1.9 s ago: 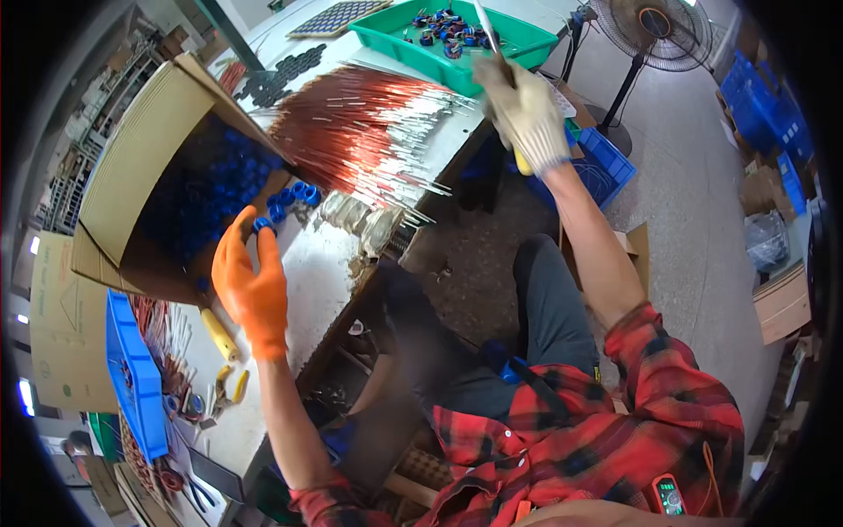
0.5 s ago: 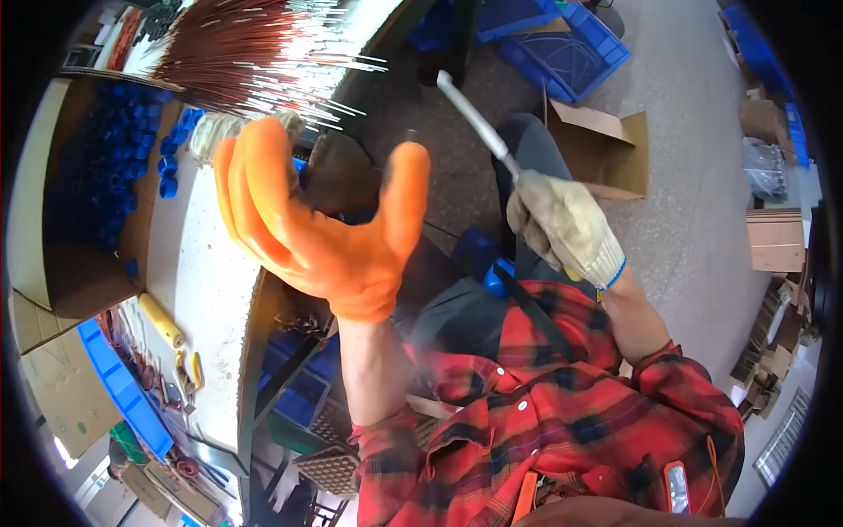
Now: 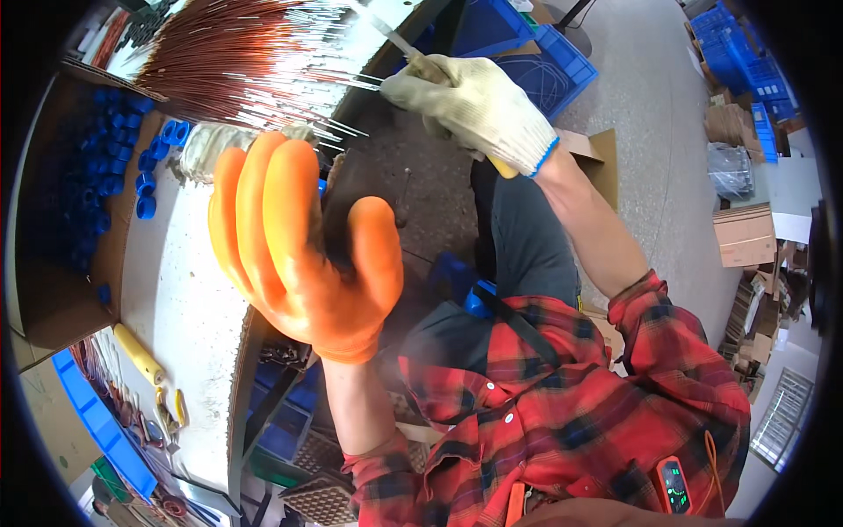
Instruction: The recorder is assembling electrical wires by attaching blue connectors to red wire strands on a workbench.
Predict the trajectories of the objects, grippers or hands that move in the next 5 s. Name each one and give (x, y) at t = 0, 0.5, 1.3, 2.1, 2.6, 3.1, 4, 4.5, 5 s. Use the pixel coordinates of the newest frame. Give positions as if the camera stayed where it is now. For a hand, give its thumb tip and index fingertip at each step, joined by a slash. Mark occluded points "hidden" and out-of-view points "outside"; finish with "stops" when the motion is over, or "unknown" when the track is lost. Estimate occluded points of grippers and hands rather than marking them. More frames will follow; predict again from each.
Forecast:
white-tipped hook tool with yellow handle: (419, 62) (431, 80) (616, 170) (448, 264) (485, 213) (336, 162) (319, 173) (389, 297) (188, 122)
blue ring core: (321, 188) (319, 188) (299, 194) stops
small bunch of red copper wires: (336, 78) (344, 88) (252, 180) (375, 271) (429, 240) (336, 197) (330, 189) (411, 258) (262, 213)
left hand: (366, 191)/(279, 139) (376, 192)/(284, 138) (200, 297)/(229, 221) (361, 270)/(385, 245) (231, 332)/(200, 287) (199, 226)/(192, 180) (299, 217)/(280, 255) (311, 213)/(295, 248) (279, 228)/(278, 269)
right hand: (387, 93)/(417, 111) (398, 116)/(411, 143) (540, 217)/(521, 243) (438, 300)/(448, 296) (452, 265)/(461, 252) (395, 214)/(403, 178) (361, 220)/(369, 178) (422, 268)/(396, 222) (263, 169)/(255, 118)

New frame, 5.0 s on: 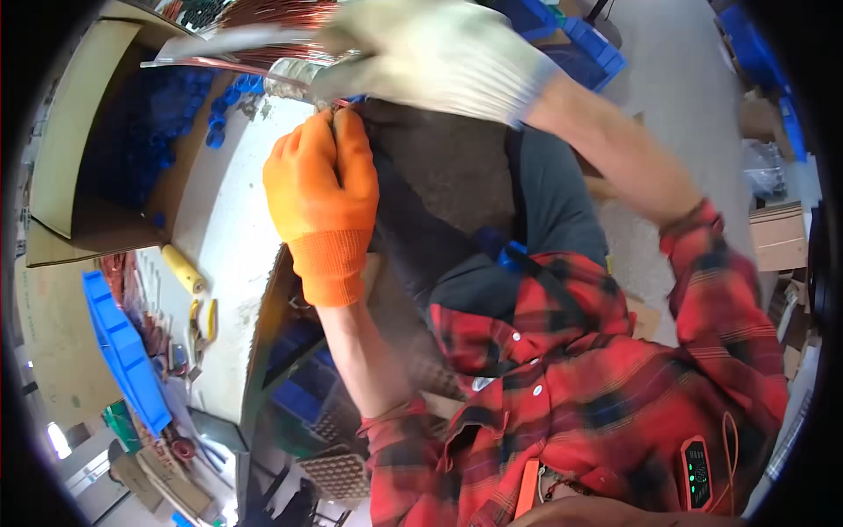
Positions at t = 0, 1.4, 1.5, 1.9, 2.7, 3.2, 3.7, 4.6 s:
white-tipped hook tool with yellow handle: (296, 37) (609, 272) (611, 280) (455, 114) (621, 271) (530, 189) (613, 217) (444, 121)
small bunch of red copper wires: (336, 103) (382, 107) (377, 98) (366, 104) (380, 100) (378, 108) (374, 85) (354, 93)
left hand: (346, 117)/(338, 151) (340, 106)/(343, 133) (350, 117)/(352, 142) (354, 114)/(358, 133) (353, 105)/(350, 131) (350, 119)/(340, 134) (483, 93)/(467, 72) (307, 24)/(318, 24)
right hand: (343, 69)/(340, 43) (615, 283)/(617, 294) (623, 287)/(624, 297) (464, 130)/(490, 128) (633, 285)/(626, 277) (563, 224)/(548, 235) (624, 231)/(624, 242) (467, 131)/(477, 134)

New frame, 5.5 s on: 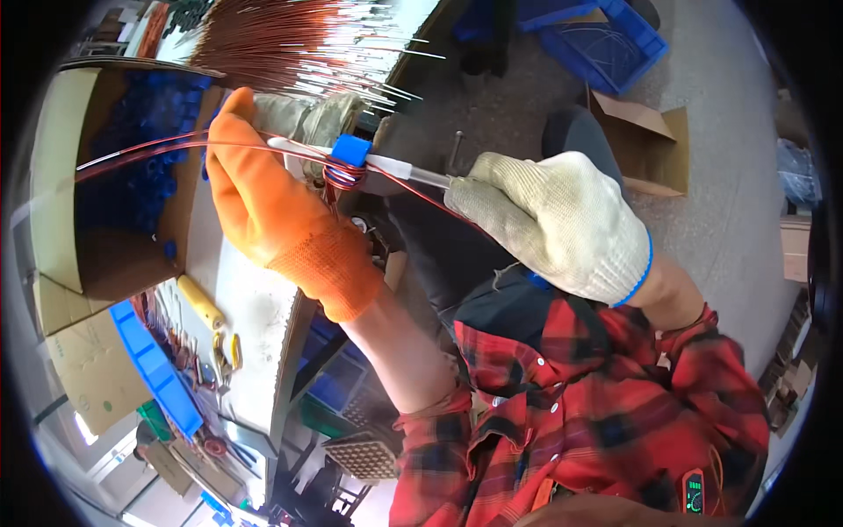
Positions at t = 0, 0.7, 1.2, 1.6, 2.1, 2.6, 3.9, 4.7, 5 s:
white-tipped hook tool with yellow handle: (428, 178) (458, 190) (418, 177) (455, 180) (493, 209) (600, 278) (470, 214) (617, 268) (483, 242)
small bunch of red copper wires: (336, 166) (359, 167) (325, 166) (354, 157) (344, 175) (349, 193) (323, 176) (323, 180) (338, 175)
left hand: (219, 131)/(248, 98) (248, 121)/(255, 93) (231, 119)/(247, 101) (229, 76)/(264, 68) (234, 133)/(251, 106) (229, 199)/(167, 150) (216, 119)/(277, 106) (204, 94)/(221, 92) (238, 65)/(252, 57)
right hand: (458, 212)/(479, 203) (479, 211)/(492, 207) (460, 205)/(473, 187) (486, 209)/(477, 217) (519, 230)/(528, 222) (603, 299)/(607, 292) (499, 233)/(515, 238) (616, 314)/(616, 323) (513, 284)/(499, 264)

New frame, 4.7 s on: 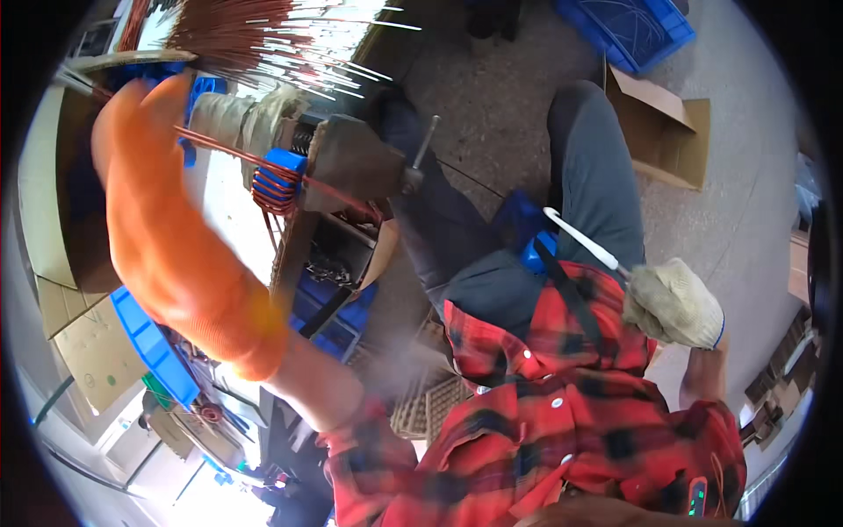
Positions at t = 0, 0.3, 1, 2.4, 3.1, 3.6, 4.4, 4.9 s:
white-tipped hook tool with yellow handle: (622, 271) (468, 237) (585, 301) (504, 278) (516, 187) (298, 78) (536, 102) (502, 100)
blue ring core: (281, 178) (281, 178) (281, 178) (274, 172) (307, 218) (302, 197) (278, 156) (285, 156)
small bunch of red copper wires: (274, 178) (289, 170) (287, 185) (277, 167) (268, 221) (291, 227) (290, 186) (299, 186)
metal vise handle: (424, 145) (424, 145) (424, 145) (424, 145) hidden hidden (434, 107) (419, 150)
left hand: (119, 128)/(162, 94) (163, 71)/(191, 48) (181, 58)/(199, 36) (326, 126)/(263, 109) (276, 240)/(283, 185) (274, 267)/(258, 196) (304, 198)/(249, 183) (323, 199)/(281, 180)
right hand: (612, 324)/(611, 330) (497, 288)/(483, 264) (598, 326)/(602, 339) (536, 297)/(531, 288) (514, 244)/(502, 234) (340, 160)/(371, 106) (441, 177)/(432, 128) (431, 168)/(425, 136)

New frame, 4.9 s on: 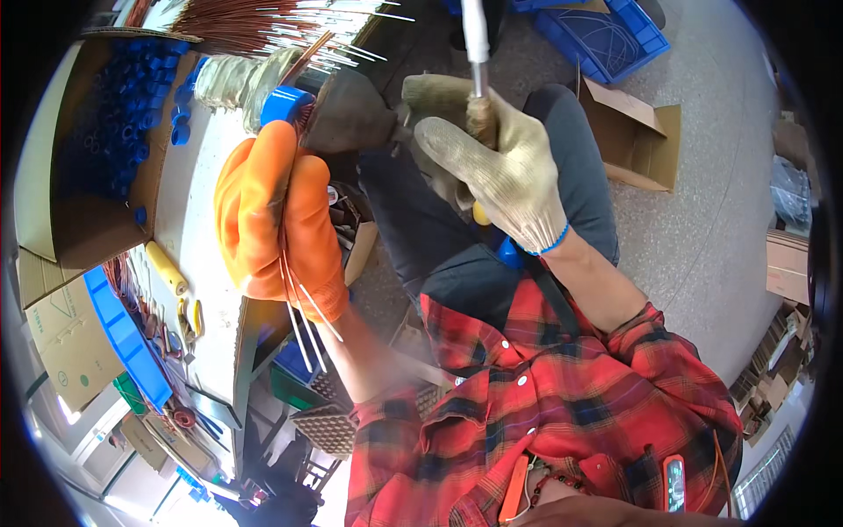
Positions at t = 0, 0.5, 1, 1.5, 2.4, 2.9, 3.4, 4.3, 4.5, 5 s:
white-tipped hook tool with yellow handle: (479, 79) (385, 160) (432, 98) (499, 161) (448, 113) (512, 218) (420, 126) (414, 133) (454, 210) (486, 124)
small bunch of red copper wires: (295, 142) (293, 177) (247, 161) (268, 137) (280, 119) (260, 145) (295, 123) (317, 121) (319, 135) (286, 128)
left hand: (315, 159)/(279, 136) (332, 197)/(213, 195) (187, 50)/(124, 58) (86, 116)/(115, 89) (139, 2)/(199, 26) (109, 29)/(182, 19) outside/(225, 1) (184, 5)/outside (118, 98)/(166, 32) (248, 147)/(233, 96)
right hand: (416, 135)/(410, 112) (362, 195)/(405, 169) (395, 129)/(403, 131) (512, 175)/(489, 164) (471, 150)/(493, 131) (515, 255)/(517, 267) (432, 162)/(458, 137) (426, 171)/(467, 147) (461, 267)/(477, 278) (465, 129)/(460, 76)

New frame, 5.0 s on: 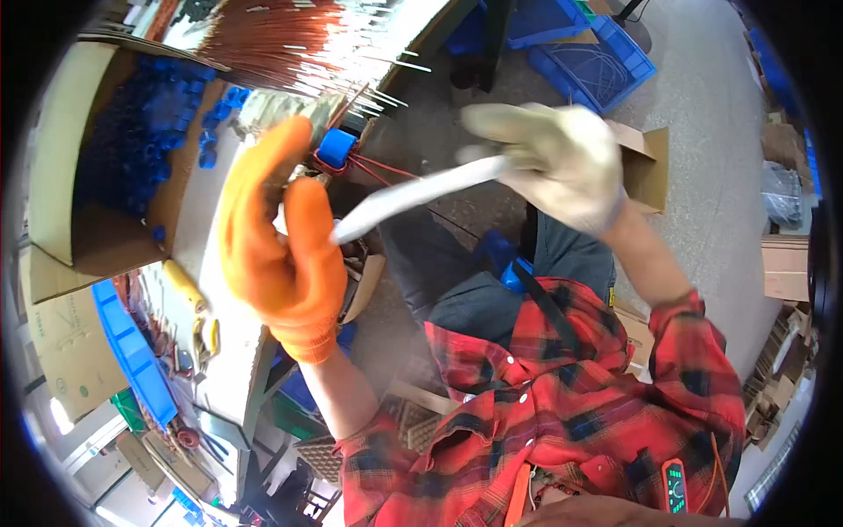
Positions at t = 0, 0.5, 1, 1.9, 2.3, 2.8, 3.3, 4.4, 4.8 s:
white-tipped hook tool with yellow handle: (494, 167) (302, 100) (422, 176) (431, 210) (552, 233) (444, 192) (484, 258) (431, 207) (395, 204)
small bunch of red copper wires: (336, 166) (329, 173) (338, 158) (343, 163) (340, 166) (357, 155) (333, 185) (336, 176) (331, 197)
left hand: (303, 178)/(289, 132) (333, 216)/(211, 139) (264, 48)/(288, 55) (552, 256)/(546, 220) (533, 260)/(539, 223) (287, 128)/(259, 110) (595, 296)/(582, 264) (329, 187)/(260, 120) (551, 241)/(538, 193)
right hand: (476, 171)/(474, 128) (347, 156)/(360, 118) (458, 199)/(484, 189) (489, 272)/(493, 299) (557, 276)/(563, 293) (470, 205)/(480, 253) (519, 296)/(534, 317) (462, 219)/(474, 267) (483, 283)/(492, 319)

